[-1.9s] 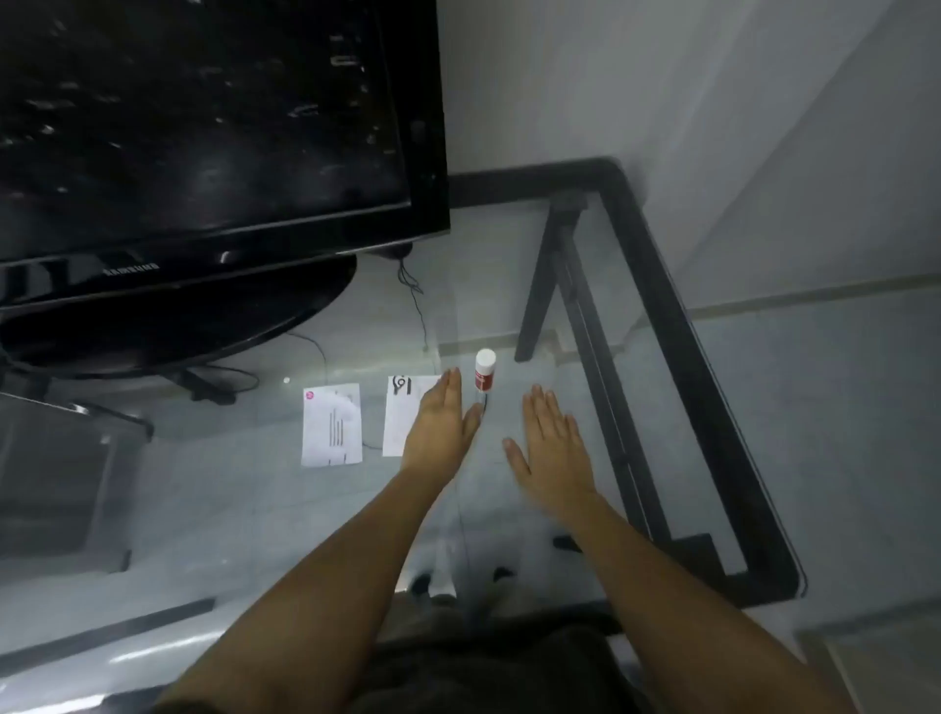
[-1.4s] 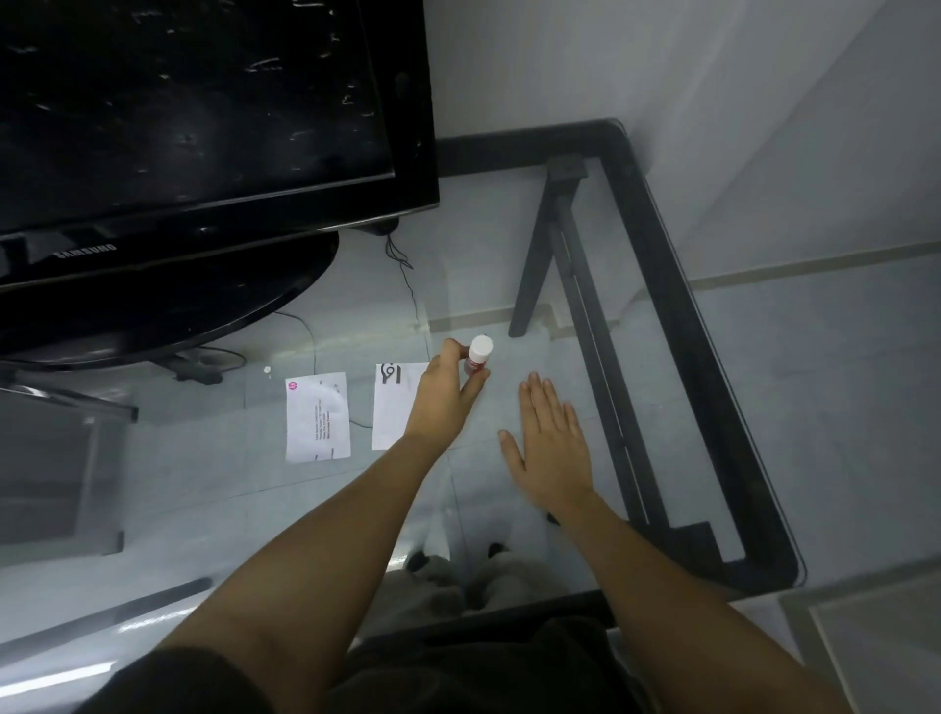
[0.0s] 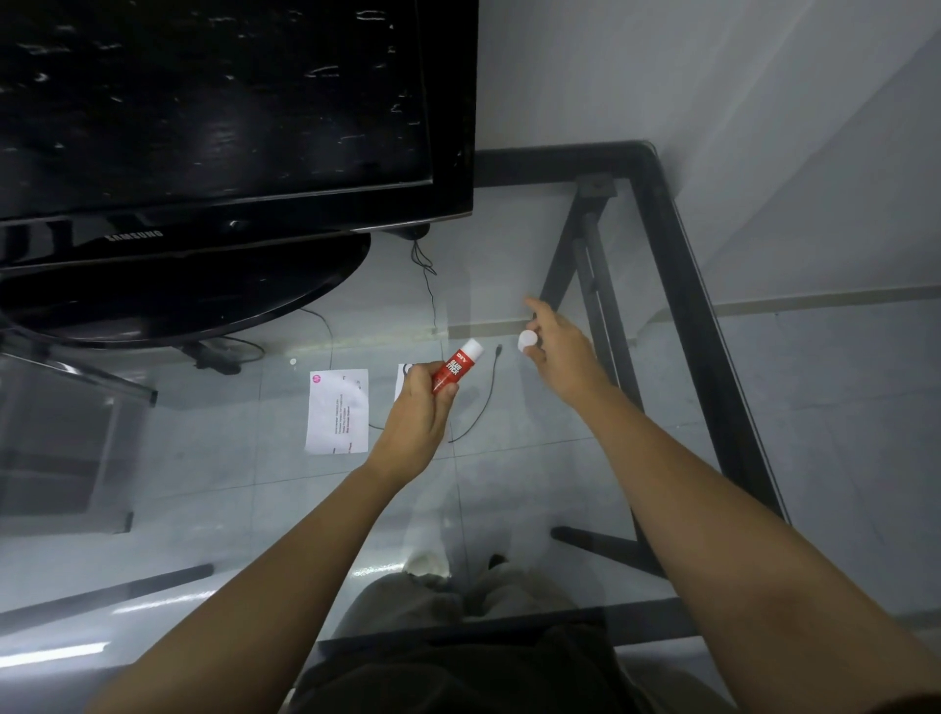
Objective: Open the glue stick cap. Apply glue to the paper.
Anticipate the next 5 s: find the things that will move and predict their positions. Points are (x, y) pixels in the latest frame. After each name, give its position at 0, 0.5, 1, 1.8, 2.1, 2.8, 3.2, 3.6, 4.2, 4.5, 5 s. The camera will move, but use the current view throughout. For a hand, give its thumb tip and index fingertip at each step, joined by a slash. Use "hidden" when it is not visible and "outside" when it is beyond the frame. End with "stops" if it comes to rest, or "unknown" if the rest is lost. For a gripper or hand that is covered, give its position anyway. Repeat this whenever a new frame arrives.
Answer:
red and white glue stick: (454, 367) (455, 356) (492, 344) (456, 310) (443, 300) (428, 296) (423, 301) (381, 311) (373, 355) (375, 412) (415, 443)
left hand: (452, 382)/(442, 367) (455, 369)/(440, 360) (436, 345)/(475, 370) (415, 327)/(424, 339) (435, 358)/(409, 315) (398, 339)/(385, 327) (398, 349)/(377, 339) (352, 341)/(350, 326) (346, 375)/(341, 364) (351, 407)/(359, 414) (431, 457)/(428, 434)
right hand: (527, 350)/(528, 301) (505, 340)/(514, 325) (496, 337)/(484, 336) (463, 302)/(447, 309) (452, 296)/(434, 297) (439, 301)/(431, 282) (431, 305)/(424, 285) (403, 342)/(435, 287) (449, 469)/(451, 406) (460, 478)/(461, 410) (460, 478)/(465, 404)

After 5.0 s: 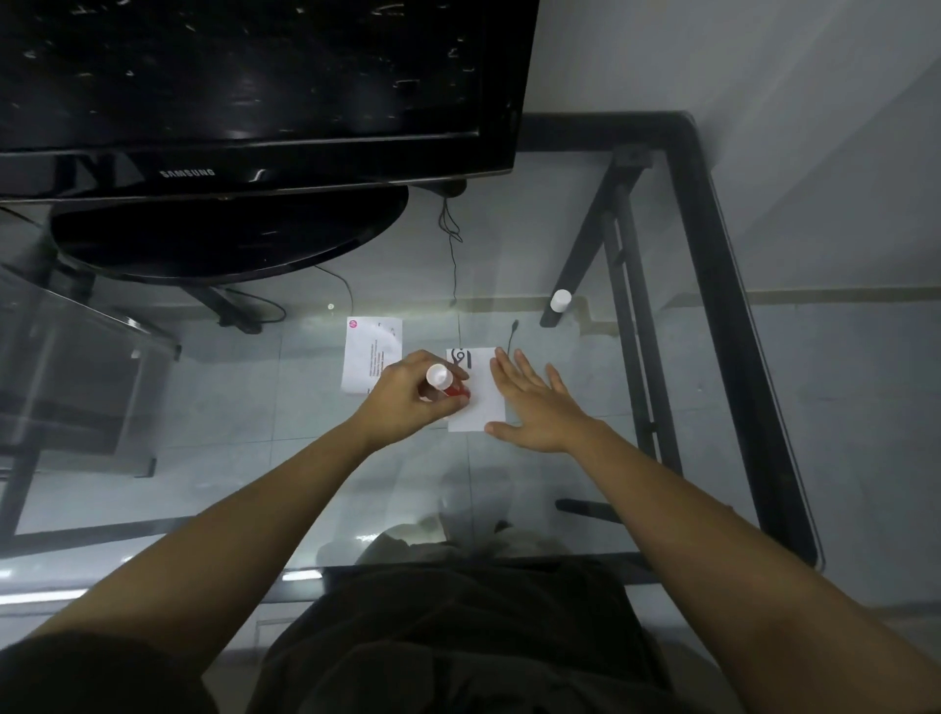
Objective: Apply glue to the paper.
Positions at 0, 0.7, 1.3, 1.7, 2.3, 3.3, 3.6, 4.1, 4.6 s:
red and white glue stick: (448, 384) (452, 349) (457, 370) (448, 363) (460, 359) (480, 342) (480, 362) (474, 358) (470, 385)
left hand: (463, 397)/(461, 376) (462, 369)/(451, 360) (466, 391)/(458, 379) (462, 377)/(457, 368) (473, 374)/(465, 366) (491, 356)/(483, 346) (495, 381)/(486, 371) (490, 376)/(486, 362) (481, 407)/(482, 394)
right hand: (486, 424)/(494, 356) (485, 425)/(493, 354) (485, 425)/(495, 353) (484, 424)/(502, 345) (482, 424)/(504, 345) (482, 426)/(510, 338) (482, 425)/(522, 339) stops

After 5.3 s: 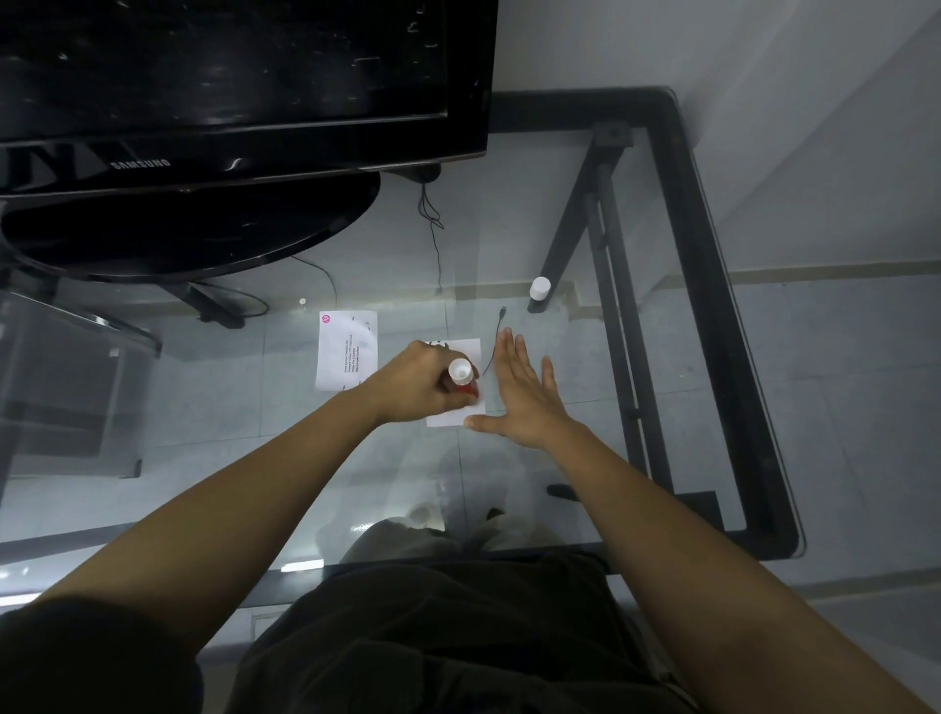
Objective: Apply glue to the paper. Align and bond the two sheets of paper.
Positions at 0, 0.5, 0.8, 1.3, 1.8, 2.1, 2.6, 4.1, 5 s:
red and white glue stick: (463, 378) (445, 351) (429, 364) (410, 373) (439, 369) (423, 332) (413, 328) (508, 273) (508, 273)
white paper with black marking: (459, 397) (459, 397) (459, 397) (459, 397) (459, 397) (459, 397) (459, 397) (447, 384) (549, 367)
printed paper with pink logo: (346, 349) (346, 349) (346, 349) (346, 349) (346, 349) (346, 349) (346, 349) (344, 352) (444, 365)
left hand: (474, 400)/(473, 387) (460, 372)/(456, 359) (441, 385)/(437, 374) (427, 396)/(426, 383) (450, 384)/(446, 372) (437, 346)/(433, 330) (402, 331)/(401, 334) (333, 385)/(337, 354) (438, 393)/(434, 364)
right hand: (463, 418)/(501, 334) (463, 419)/(498, 334) (464, 421)/(482, 340) (465, 422)/(483, 341) (465, 420)/(483, 339) (464, 420)/(483, 339) (463, 422)/(480, 340) (448, 407)/(488, 357) (532, 392)/(572, 356)

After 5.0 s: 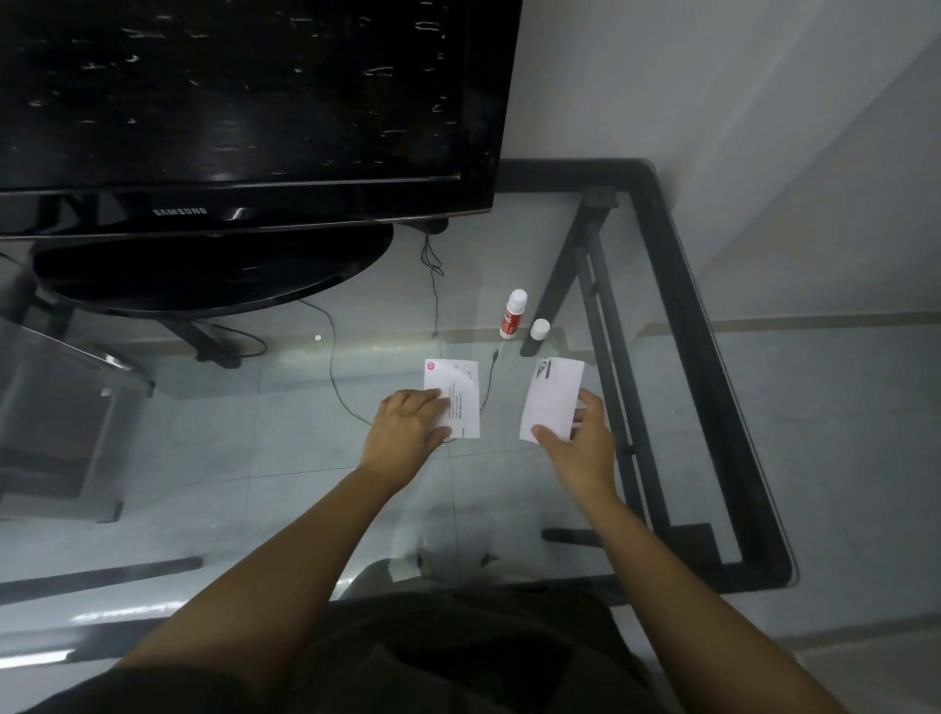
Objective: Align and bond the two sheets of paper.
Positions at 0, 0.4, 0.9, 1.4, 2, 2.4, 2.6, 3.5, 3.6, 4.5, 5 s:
white paper with black marking: (551, 399) (545, 408) (466, 379) (464, 408) stops
printed paper with pink logo: (451, 399) (468, 404) (455, 428) hidden hidden hidden hidden hidden hidden hidden hidden
left hand: (445, 426)/(440, 399) (447, 392)/(442, 379) (444, 368)/(438, 377) (439, 383)/(437, 388) (439, 380)/(434, 384) (439, 380)/(435, 384) (441, 380)/(434, 386) (443, 434)/(450, 384) (439, 458)/(452, 408) (455, 424)/(447, 379) (453, 423)/(446, 378)
right hand: (534, 424)/(570, 391) (534, 408)/(538, 396) (445, 438)/(459, 387) (487, 379)/(489, 381) (491, 378)/(491, 382) (492, 378)/(494, 381) (486, 376)/(498, 374) (479, 415)/(479, 368) (479, 415)/(478, 367) (476, 465)/(471, 418) (495, 441)/(488, 397)

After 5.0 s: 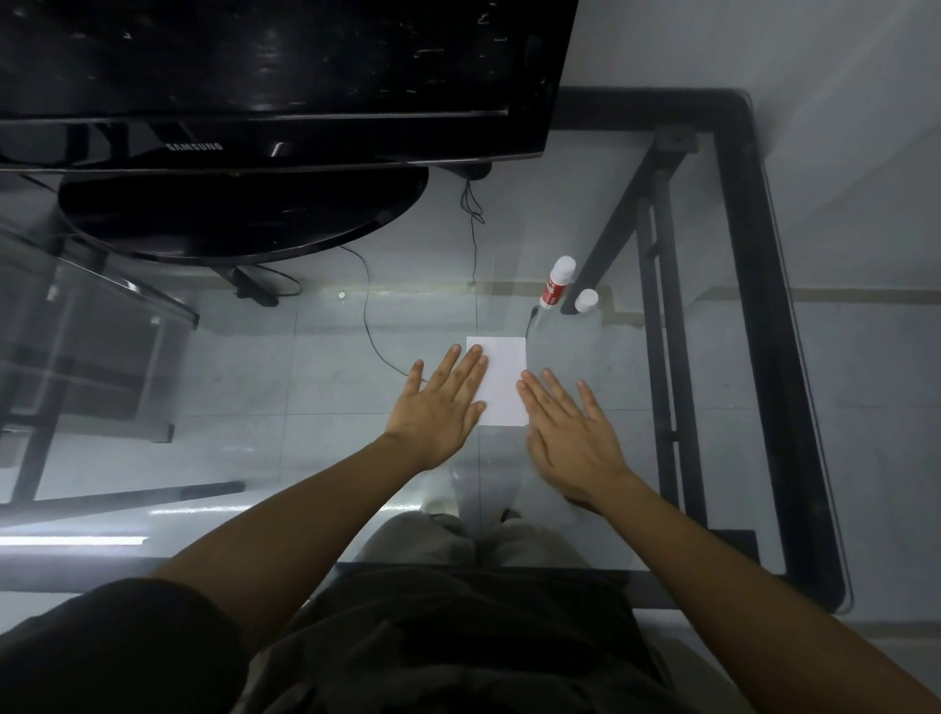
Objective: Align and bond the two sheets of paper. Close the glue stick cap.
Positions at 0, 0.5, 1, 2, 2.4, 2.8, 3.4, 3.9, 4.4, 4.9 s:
red and white glue stick: (556, 284) (556, 284) (556, 284) (556, 284) (556, 284) (556, 284) (547, 264) (513, 229) (529, 174) (512, 70)
left hand: (481, 400)/(478, 349) (482, 400)/(479, 351) (482, 400)/(479, 351) (481, 400)/(491, 353) (480, 405)/(483, 360) (497, 354)/(493, 320) (561, 281)/(543, 268) (511, 237)/(485, 245) (475, 181)/(514, 208) (443, 55)/(491, 162)
right hand: (525, 423)/(522, 374) (520, 393)/(520, 347) (514, 376)/(523, 331) (519, 403)/(530, 353) (519, 402)/(530, 353) (559, 382)/(576, 340) (578, 373)/(594, 339) (524, 211)/(507, 240) (558, 134)/(523, 159) (548, 9)/(501, 14)

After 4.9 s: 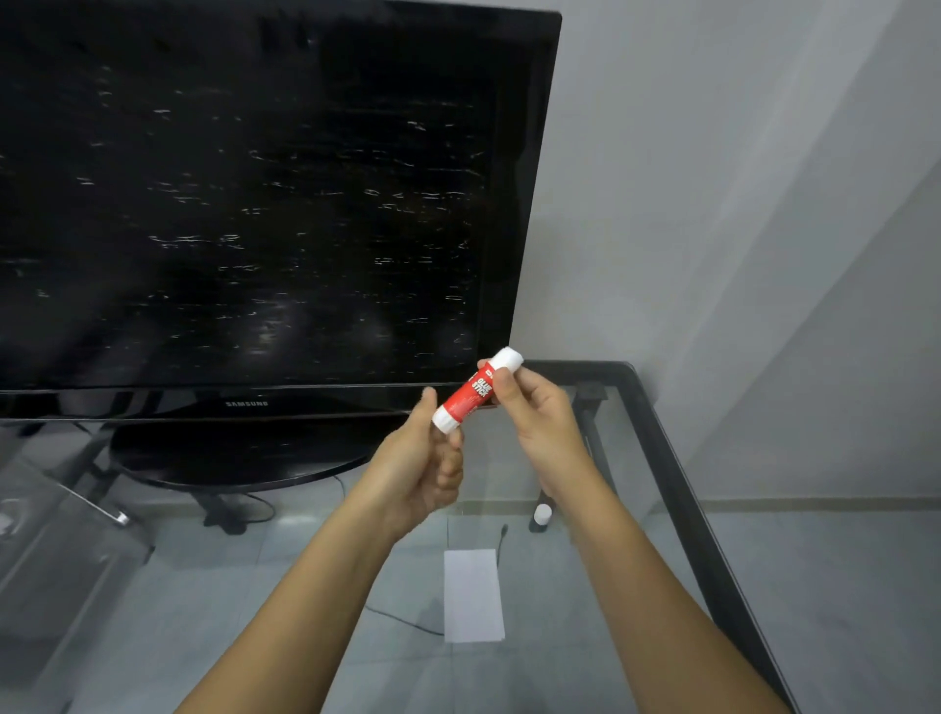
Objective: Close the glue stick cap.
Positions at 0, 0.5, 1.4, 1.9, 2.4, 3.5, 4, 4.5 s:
red and white glue stick: (476, 390) (478, 387) (492, 398) (477, 401) (455, 407) (472, 414) (520, 511) (524, 530)
white glue stick cap: (543, 514) (543, 514) (543, 514) (543, 514) (536, 518) (504, 394) (529, 496) (528, 516)
left hand: (443, 385)/(467, 431) (445, 381)/(474, 430) (455, 398)/(478, 444) (470, 427)/(455, 420) (448, 431)/(432, 426) (460, 439)/(447, 427) (425, 546)/(408, 509) (415, 586)/(396, 545)
right hand: (491, 372)/(470, 369) (495, 371)/(471, 365) (509, 380)/(482, 381) (499, 405)/(485, 393) (545, 519)/(538, 508) (501, 401)/(507, 362) (511, 511)/(517, 498) (511, 536)/(524, 513)

